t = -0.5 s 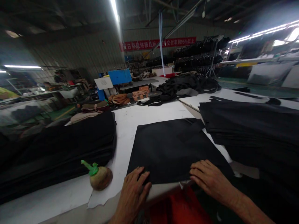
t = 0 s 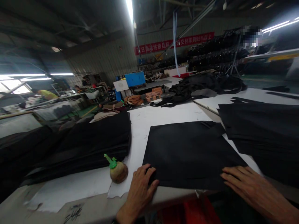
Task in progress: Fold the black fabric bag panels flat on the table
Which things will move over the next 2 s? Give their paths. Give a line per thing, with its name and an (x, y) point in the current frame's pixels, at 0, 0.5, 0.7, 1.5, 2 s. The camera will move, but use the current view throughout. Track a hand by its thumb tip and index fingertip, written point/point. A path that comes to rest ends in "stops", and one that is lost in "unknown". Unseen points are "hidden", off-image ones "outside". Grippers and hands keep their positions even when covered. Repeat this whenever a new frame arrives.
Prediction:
black fabric bag panel with straps: (188, 152) (183, 153) (177, 148) (168, 149) (168, 150)
left hand: (155, 180)/(155, 170) (157, 182)/(155, 168) (169, 190)/(166, 177) (172, 179)/(166, 164) (166, 182)/(167, 175)
right hand: (227, 185)/(220, 178) (218, 180)/(210, 164) (214, 154)/(209, 145) (205, 161)/(205, 151) (200, 167)/(202, 171)

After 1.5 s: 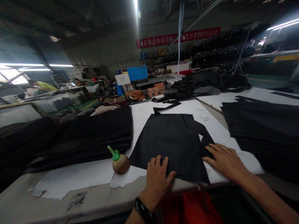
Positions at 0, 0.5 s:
left hand: (174, 172)/(168, 158) (168, 174)/(170, 168)
right hand: (207, 156)/(208, 147) (203, 161)/(203, 165)

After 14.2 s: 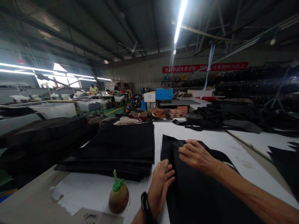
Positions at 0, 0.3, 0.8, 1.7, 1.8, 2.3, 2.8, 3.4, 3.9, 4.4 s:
black fabric bag panel with straps: (206, 185) (210, 181) (209, 188) (210, 184) (210, 186) (211, 189) stops
left hand: (166, 159)/(168, 162) (181, 155)/(180, 156) (193, 173)/(198, 175) (179, 179)/(178, 185) (183, 183)/(178, 181) (185, 196)/(175, 176) (189, 220)/(193, 210) outside outside outside
right hand: (183, 153)/(182, 157) (188, 179)/(183, 180) (180, 154)/(179, 164) (192, 200)/(199, 205) (194, 206)/(203, 212) (199, 218)/(208, 219) (196, 221)/outside (197, 219)/outside outside outside

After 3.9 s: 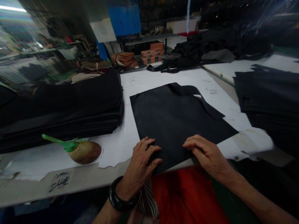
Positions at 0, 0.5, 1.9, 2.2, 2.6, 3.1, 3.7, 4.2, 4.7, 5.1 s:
black fabric bag panel with straps: (175, 119) (176, 121) (168, 122) (168, 122) (173, 119) (170, 125) (172, 123) stops
right hand: (193, 147)/(184, 149) (186, 158)/(172, 157) (217, 107)/(217, 105) (214, 106)/(218, 109) (219, 107)/(219, 104) (219, 132)/(216, 132) (217, 134)/(215, 136) (241, 134)/(229, 132) (235, 141)/(221, 141) (235, 142)/(220, 141)

